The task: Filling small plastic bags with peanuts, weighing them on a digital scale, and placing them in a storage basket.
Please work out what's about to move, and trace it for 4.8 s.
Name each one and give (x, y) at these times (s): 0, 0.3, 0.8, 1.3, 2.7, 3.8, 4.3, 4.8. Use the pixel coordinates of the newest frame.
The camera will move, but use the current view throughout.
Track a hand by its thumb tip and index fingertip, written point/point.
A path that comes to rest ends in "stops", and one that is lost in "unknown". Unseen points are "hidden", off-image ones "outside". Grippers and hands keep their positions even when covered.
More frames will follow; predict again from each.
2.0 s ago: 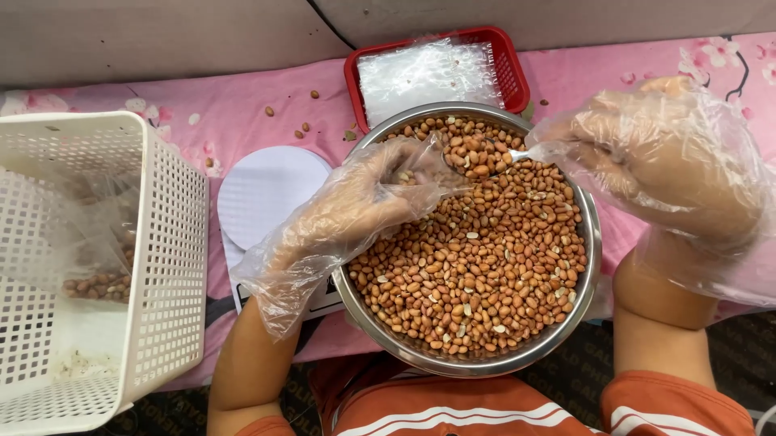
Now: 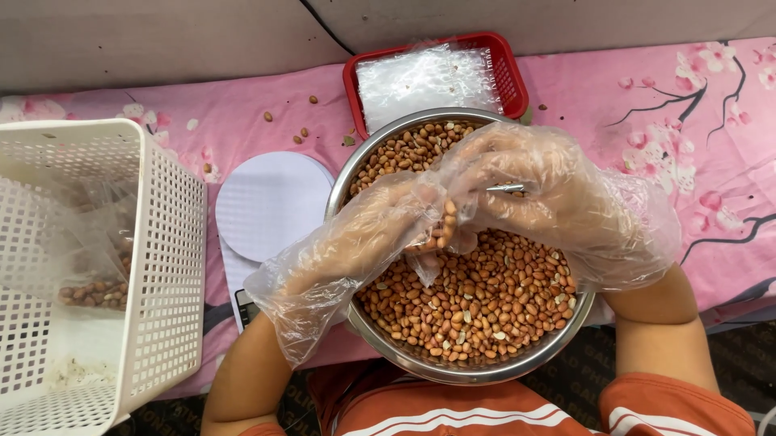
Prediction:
small clear plastic bag of peanuts: (436, 230) (438, 186) (443, 178) (431, 192) (261, 216) (266, 207) stops
metal spoon: (500, 189) hidden hidden hidden hidden (440, 200) stops
left hand: (427, 198)/(468, 160) (454, 208)/(452, 182) (445, 190)/(454, 165) (435, 204)/(441, 168) (242, 291)/(215, 285) (219, 318)/(208, 306) (214, 316)/(200, 309) (227, 310)/(213, 303)
right hand: (460, 201)/(440, 196) (467, 160)/(455, 161) (450, 201)/(442, 169) (441, 170)/(439, 168) (233, 197)/(255, 202) (247, 155)/(275, 157) (252, 148)/(271, 153) (252, 185)/(261, 178)

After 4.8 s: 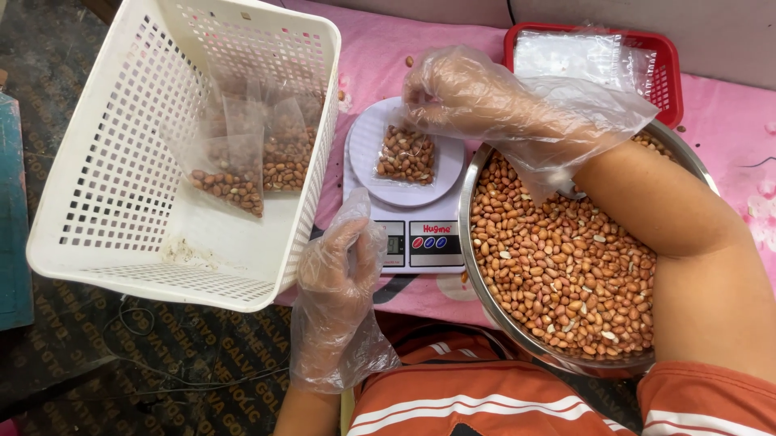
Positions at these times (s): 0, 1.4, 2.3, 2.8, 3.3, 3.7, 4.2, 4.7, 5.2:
small clear plastic bag of peanuts: (406, 150) (549, 152) (608, 163) (664, 165) (657, 189) (632, 183) (614, 246) (608, 245) (598, 251)
left hand: (367, 232)/(361, 222) (564, 180)/(509, 111) (679, 189)/(673, 135) (687, 195)/(671, 158) (689, 171)/(675, 177) (692, 176)/(647, 172) (665, 217)/(629, 241) (646, 211)/(621, 222) (662, 207)/(633, 211)
right hand: (409, 122)/(416, 118) (603, 119)/(590, 136) (633, 203)/(598, 180) (705, 159)/(680, 160) (712, 161)/(673, 142) (623, 205)/(605, 225) (634, 242)/(595, 241) (642, 225)/(590, 223) (634, 223)/(601, 225)

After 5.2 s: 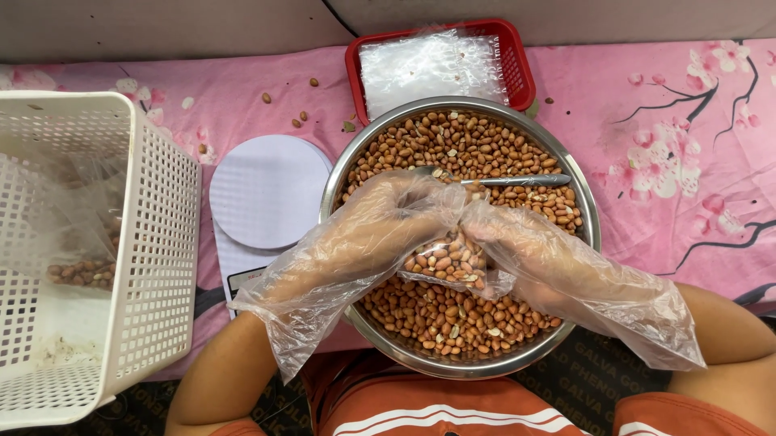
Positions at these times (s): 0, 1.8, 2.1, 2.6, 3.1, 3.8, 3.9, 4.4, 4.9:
small clear plastic bag of peanuts: (446, 251) (418, 237) (403, 258) (331, 265) (257, 227) (246, 196) stops
left hand: (462, 204)/(457, 208) (396, 265)/(401, 232) (376, 260)/(381, 256) (292, 247)/(305, 249) (224, 277)/(223, 262) (192, 305)/(197, 300) stops
right hand: (467, 217)/(450, 222) (412, 182)/(442, 201) (376, 210)/(383, 209) (328, 241)/(321, 208) (261, 183)/(234, 187) (235, 148)/(246, 155) (237, 144)/(253, 153) (226, 143)/(245, 151) (238, 141)/(265, 151)

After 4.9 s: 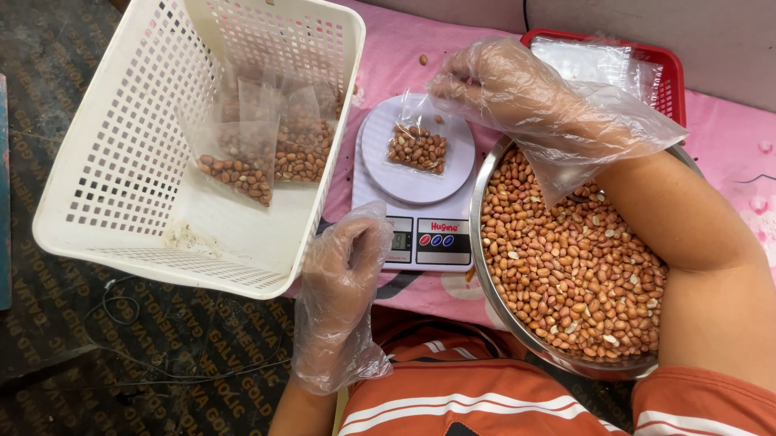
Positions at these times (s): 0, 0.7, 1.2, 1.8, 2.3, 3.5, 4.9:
small clear plastic bag of peanuts: (418, 142) (418, 142) (421, 143) (481, 130) hidden (631, 152) (646, 173)
metal spoon: (584, 185) (584, 185) (584, 185) (584, 185) hidden (697, 154) (678, 170)
left hand: (376, 226)/(379, 225) (378, 226)/(380, 225) (380, 226)/(382, 226) (492, 204)/(442, 140) (668, 204)/(679, 126) (631, 188)/(637, 143) (664, 205)/(637, 154)
right hand: (434, 89)/(448, 107) (433, 93)/(449, 112) (424, 125)/(434, 116) (494, 110)/(515, 97) (645, 174)/(655, 153) (730, 128)/(702, 156) (696, 181)/(697, 150)

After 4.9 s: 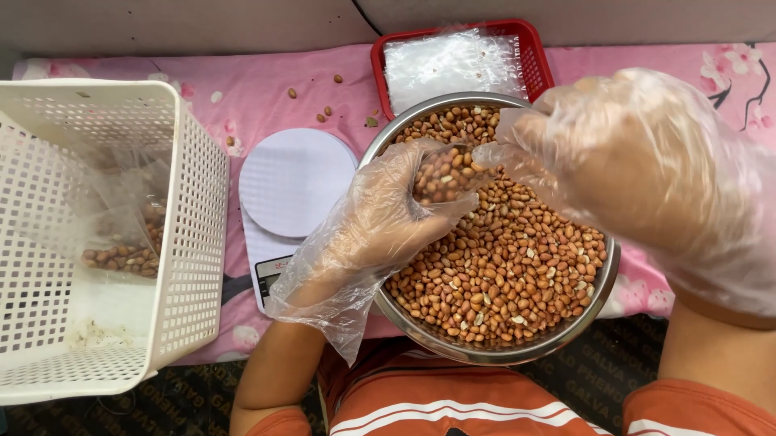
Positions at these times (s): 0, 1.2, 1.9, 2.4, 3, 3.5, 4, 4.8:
small clear plastic bag of peanuts: (446, 173) (458, 210) (479, 188) (470, 193) (491, 202) (492, 228) (488, 252) (480, 242)
metal spoon: (509, 150) hidden hidden hidden (518, 168) stops
left hand: (469, 201)/(451, 151) (472, 247)/(496, 204) (489, 212)/(486, 175) (501, 220)/(496, 180) (496, 203)/(511, 187) (495, 199)/(504, 197) (513, 206)/(511, 227) (500, 182)/(499, 215)
right hand: (521, 159)/(513, 129) (495, 257)/(447, 170) (503, 195)/(505, 180) (497, 196)/(506, 175) (507, 218)/(474, 204) (510, 230)/(486, 215) (521, 231)/(492, 224) (506, 216)/(460, 219)

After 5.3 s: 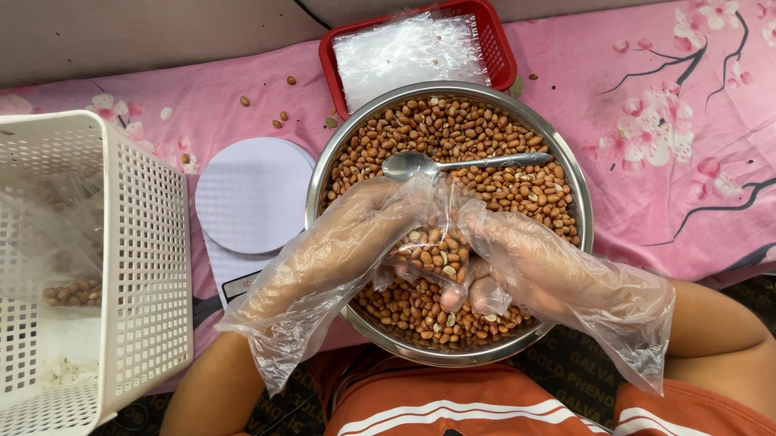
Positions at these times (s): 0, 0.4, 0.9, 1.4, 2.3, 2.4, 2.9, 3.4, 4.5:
small clear plastic bag of peanuts: (434, 242) (440, 200) (435, 196) (431, 214) (408, 227) (393, 237) (249, 212) (230, 220) (237, 213)
left hand: (429, 188)/(460, 215) (424, 192)/(439, 190) (408, 181)/(432, 176) (410, 209)/(423, 196) (387, 217)/(396, 207) (375, 221)/(379, 215) (234, 280)/(237, 268) (208, 297)/(212, 297) (195, 301)/(203, 299)
right hand: (459, 216)/(419, 222) (463, 217)/(440, 194) (457, 195)/(448, 184) (446, 185)/(446, 186) (426, 215)/(418, 181) (408, 212)/(402, 193) (264, 203)/(265, 185) (213, 184)/(231, 191) (217, 161)/(253, 160)

